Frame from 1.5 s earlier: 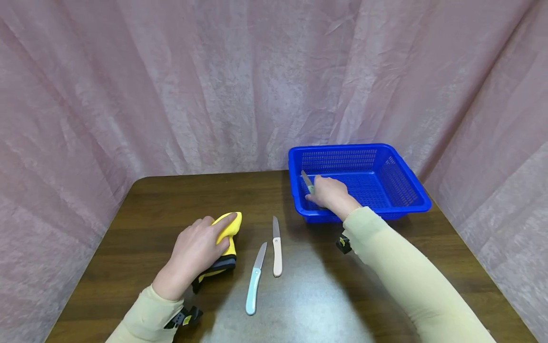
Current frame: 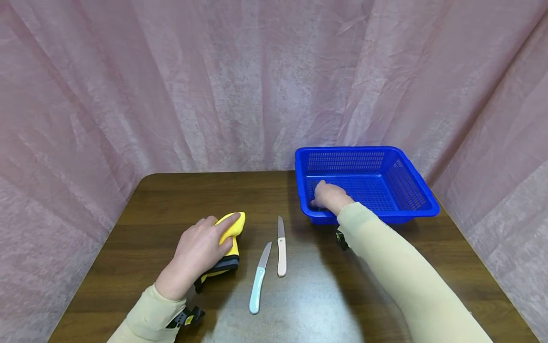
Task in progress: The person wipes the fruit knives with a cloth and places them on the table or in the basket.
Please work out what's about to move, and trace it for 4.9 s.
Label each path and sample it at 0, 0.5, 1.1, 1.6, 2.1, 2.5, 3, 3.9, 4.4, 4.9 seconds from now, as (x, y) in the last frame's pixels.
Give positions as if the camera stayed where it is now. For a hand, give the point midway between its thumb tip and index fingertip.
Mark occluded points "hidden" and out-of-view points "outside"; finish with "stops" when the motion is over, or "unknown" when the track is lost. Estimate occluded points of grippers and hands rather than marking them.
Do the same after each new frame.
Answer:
yellow cloth with dark gray edging: (228, 245) (227, 245) (226, 246) (227, 245) (228, 246) (225, 249) (225, 253) stops
left hand: (232, 227) (231, 228) (230, 229) (231, 228) (232, 228) (230, 231) (230, 234) (231, 237) stops
right hand: (314, 196) (314, 199) (314, 203) (316, 189) (312, 181) (307, 182) (304, 195) (291, 235) (281, 260) (276, 277)

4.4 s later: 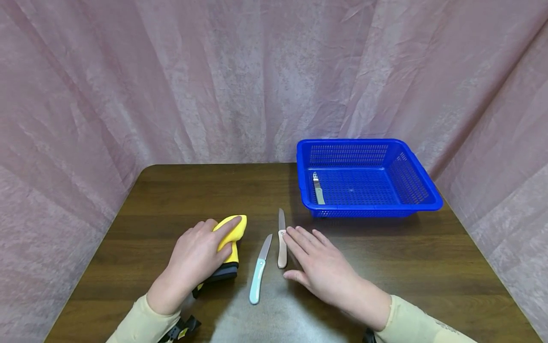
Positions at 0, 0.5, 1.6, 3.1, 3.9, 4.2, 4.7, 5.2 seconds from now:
right hand: (282, 253) (277, 270) (283, 274) (291, 245) (294, 241) (296, 239) (298, 237) (294, 231)

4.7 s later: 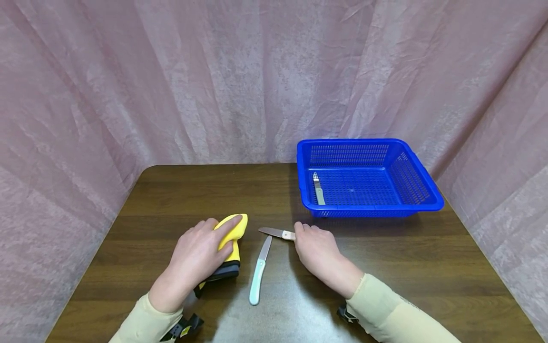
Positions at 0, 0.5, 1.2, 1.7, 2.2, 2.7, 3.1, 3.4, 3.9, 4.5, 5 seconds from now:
yellow cloth with dark gray edging: (229, 248) (228, 239) (238, 224) (245, 213) (250, 208) (250, 208) (255, 211) (263, 217) (266, 221) (263, 221) (258, 218)
fruit knife with cream handle: (289, 235) (290, 230) (289, 218) (289, 209) (288, 204) (288, 202) stops
left hand: (233, 230) (232, 221) (241, 203) (248, 196) (253, 191) (253, 192) (258, 195) (267, 202) (271, 206) (268, 205) (263, 202)
right hand: (299, 237) (295, 232) (294, 220) (293, 213) (292, 208) stops

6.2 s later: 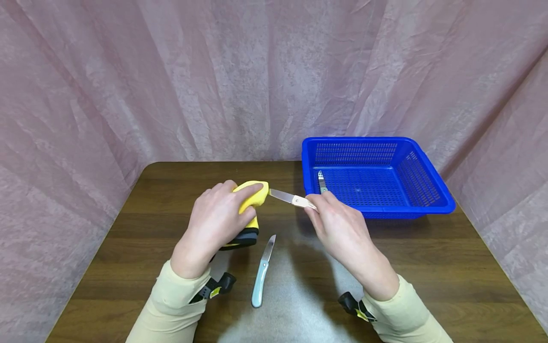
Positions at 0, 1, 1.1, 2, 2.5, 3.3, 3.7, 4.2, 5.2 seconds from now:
yellow cloth with dark gray edging: (248, 213) (252, 211) (257, 213) (273, 225) (269, 224) (263, 221) (259, 219) (256, 217) (250, 215)
left hand: (251, 197) (255, 195) (260, 198) (278, 210) (275, 209) (268, 205) (264, 203) (259, 201) (253, 198)

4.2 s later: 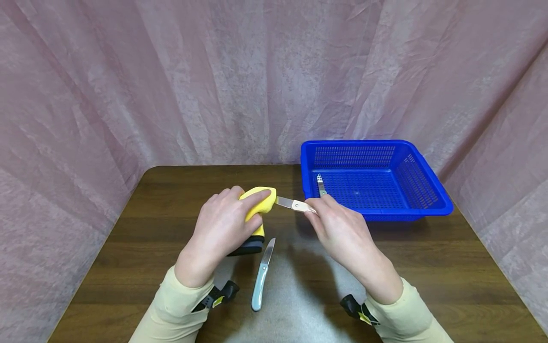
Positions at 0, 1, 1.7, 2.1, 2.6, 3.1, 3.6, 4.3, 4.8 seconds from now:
yellow cloth with dark gray edging: (255, 220) (249, 218) (243, 215) (245, 215) (249, 218) (251, 218) (252, 218) (257, 219) (268, 224)
left hand: (258, 203) (252, 201) (246, 199) (248, 198) (252, 199) (253, 200) (254, 201) (260, 203) (273, 209)
right hand: (302, 209) (305, 208) (306, 207) (307, 207) (309, 212) (312, 216) (304, 210) (302, 213) (299, 219)

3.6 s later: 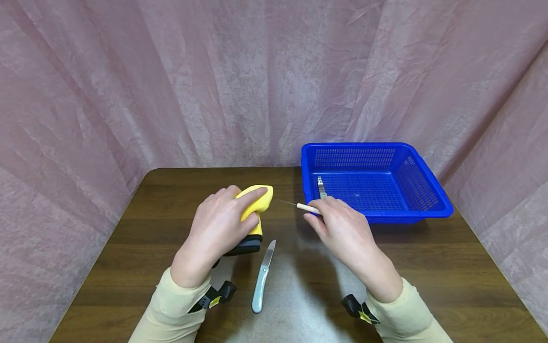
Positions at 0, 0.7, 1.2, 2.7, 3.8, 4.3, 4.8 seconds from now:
yellow cloth with dark gray edging: (253, 219) (257, 220) (269, 226) (268, 231) (261, 226) (256, 224) (253, 223)
fruit knife with cream handle: (304, 207) (300, 210) (297, 216) stops
left hand: (255, 202) (261, 204) (274, 211) (274, 215) (266, 210) (261, 208) (257, 206)
right hand: (305, 212) (303, 215) (300, 221) stops

